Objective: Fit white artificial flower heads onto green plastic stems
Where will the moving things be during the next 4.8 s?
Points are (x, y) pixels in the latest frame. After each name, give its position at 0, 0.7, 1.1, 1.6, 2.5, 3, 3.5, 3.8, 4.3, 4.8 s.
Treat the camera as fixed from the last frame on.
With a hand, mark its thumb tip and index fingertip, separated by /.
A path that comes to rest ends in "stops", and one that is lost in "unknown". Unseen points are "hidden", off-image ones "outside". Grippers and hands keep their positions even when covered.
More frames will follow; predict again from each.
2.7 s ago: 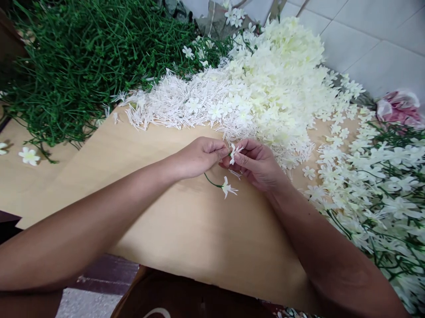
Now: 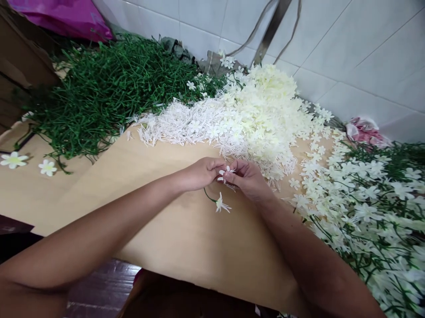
green stem with white flowers: (214, 193) (224, 175) hidden hidden hidden hidden hidden hidden hidden hidden
white artificial flower head: hidden hidden hidden hidden (210, 122) (228, 138) (225, 138) (225, 140) (224, 140) (228, 139)
left hand: (228, 170)/(222, 178) (234, 155)/(225, 170) (231, 166)/(229, 178) (230, 169)/(228, 180) (211, 120)/(213, 122) (224, 138)/(222, 133) (225, 136)/(221, 133) (224, 140)/(223, 136) (220, 139)/(221, 134) (227, 136)/(225, 138)
right hand: (221, 178)/(229, 175) (251, 168)/(254, 166) (274, 118)/(278, 124) (235, 135)/(236, 138) (251, 128)/(256, 124) (231, 138)/(238, 134) (226, 139)/(232, 136) (226, 140)/(233, 137) (224, 139)/(233, 138) (229, 134)/(235, 136)

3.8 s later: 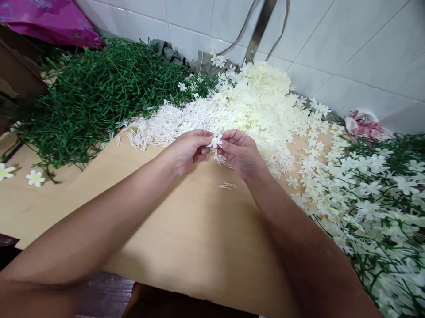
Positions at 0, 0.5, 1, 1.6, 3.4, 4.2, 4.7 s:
green forked plastic stem: hidden hidden hidden hidden (198, 151) (203, 143) (206, 147)
white artificial flower head: (216, 141) (216, 142) (219, 141) (217, 138) (214, 158) (213, 170) (222, 167)
left hand: (215, 142)/(214, 137) (211, 141)/(212, 136) (218, 138)/(215, 140) (215, 139)/(213, 140) (214, 142)/(217, 149) (213, 141)/(218, 145) (209, 149)/(212, 160)
right hand: (216, 142)/(224, 139) (215, 141)/(225, 140) (218, 136)/(226, 138) (211, 140)/(217, 140) (210, 163)/(217, 163) (213, 171)/(220, 173) (220, 169)/(226, 170)

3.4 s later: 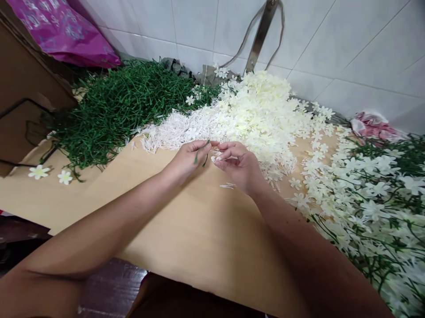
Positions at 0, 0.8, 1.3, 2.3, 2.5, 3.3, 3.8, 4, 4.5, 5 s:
green forked plastic stem: (202, 153) (205, 145) (208, 149) (208, 170) (207, 170) (205, 179) (203, 182) (204, 182) (202, 178) (195, 176)
white artificial flower head: (216, 158) (215, 168) (223, 166) (222, 160) (222, 161) (220, 165) (219, 165) (219, 165) (220, 160) (218, 165)
left hand: (216, 144)/(219, 150) (214, 142)/(219, 147) (212, 150)/(215, 160) (217, 166)/(208, 176) (218, 163)/(208, 174) (220, 165)/(207, 173) (220, 164)/(208, 174) (220, 165)/(207, 174) (219, 158)/(207, 168) (207, 156)/(206, 162)
right hand: (212, 163)/(219, 163) (214, 169)/(222, 171) (221, 168)/(227, 169) (217, 160)/(227, 164) (219, 162)/(226, 165) (215, 167)/(224, 172) (214, 166)/(222, 171) (212, 166)/(221, 171) (224, 175)/(229, 173) (243, 171)/(241, 173)

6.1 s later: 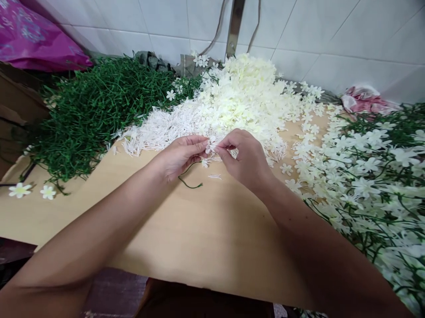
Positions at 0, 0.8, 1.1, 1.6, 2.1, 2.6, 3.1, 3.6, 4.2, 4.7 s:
green forked plastic stem: (183, 178) (183, 178) (183, 178) (183, 178) (183, 178) (194, 175) (157, 133) (193, 180) (187, 183) (189, 185)
white artificial flower head: (205, 163) (205, 163) (205, 163) (205, 163) (205, 163) (211, 170) (213, 181) (216, 193) (206, 195) (207, 195)
white artificial flower head: (211, 147) (211, 152) (213, 152) (213, 150) (209, 153) (205, 155) (197, 173) (207, 159) (206, 163) (205, 164)
left hand: (216, 144)/(210, 145) (217, 152)/(213, 151) (219, 151)/(213, 150) (218, 149)/(208, 151) (216, 150)/(207, 155) (191, 188)/(193, 191) (166, 125)/(159, 132) (205, 163)/(198, 167) (202, 162)/(197, 168) (204, 163)/(200, 172)
right hand: (220, 148)/(221, 154) (218, 151)/(221, 158) (214, 150)/(218, 157) (205, 158)/(208, 151) (208, 154)/(209, 159) (206, 156)/(212, 158) (191, 179)/(200, 176) (204, 158)/(211, 165) (200, 161)/(213, 168) (197, 165)/(215, 170)

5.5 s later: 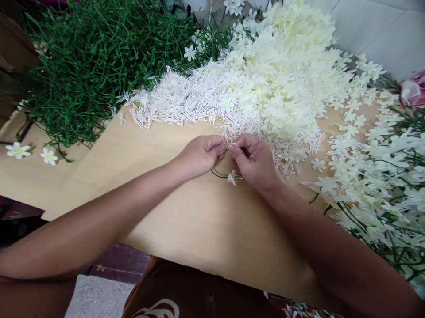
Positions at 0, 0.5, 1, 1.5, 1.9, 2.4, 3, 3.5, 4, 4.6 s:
white artificial flower head: (232, 178) (230, 178) (230, 178) (228, 174) (230, 168) (230, 169) (229, 175) (229, 179) (230, 181) (234, 174)
left hand: (225, 146)/(219, 158) (225, 146)/(218, 156) (232, 141)/(222, 154) (236, 146)/(224, 145) (225, 149)/(221, 146) (228, 153)/(223, 149) (224, 143)/(222, 151) (228, 141)/(216, 154) (229, 144)/(220, 158) (226, 144)/(223, 156)
right hand: (223, 144)/(236, 155) (218, 145)/(233, 155) (224, 149)/(231, 147) (223, 156)/(228, 152) (226, 149)/(225, 153) (226, 151)/(223, 153) (231, 148)/(235, 148) (229, 150)/(234, 151) (229, 152)/(237, 153) (229, 149)/(236, 149)

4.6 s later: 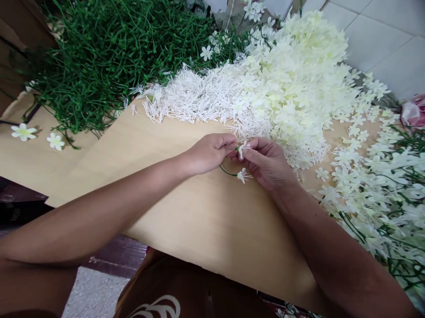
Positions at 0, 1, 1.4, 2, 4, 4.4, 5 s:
green forked plastic stem: (223, 166) (216, 169) (217, 167) (219, 165) (290, 157) hidden hidden
white artificial flower head: (242, 175) (233, 184) (236, 179) (240, 173) (265, 174) hidden hidden
white artificial flower head: (242, 150) (242, 152) (237, 155) (238, 151) (332, 142) hidden hidden
left hand: (237, 145)/(234, 156) (245, 147)/(232, 160) (240, 148)/(226, 157) (244, 141)/(226, 154) (240, 125)/(234, 150) (245, 141)/(235, 158) (236, 152)/(234, 163)
right hand: (243, 150)/(247, 151) (241, 152)/(246, 152) (235, 154)/(241, 154) (236, 149)/(238, 147) (282, 153)/(283, 146) unknown

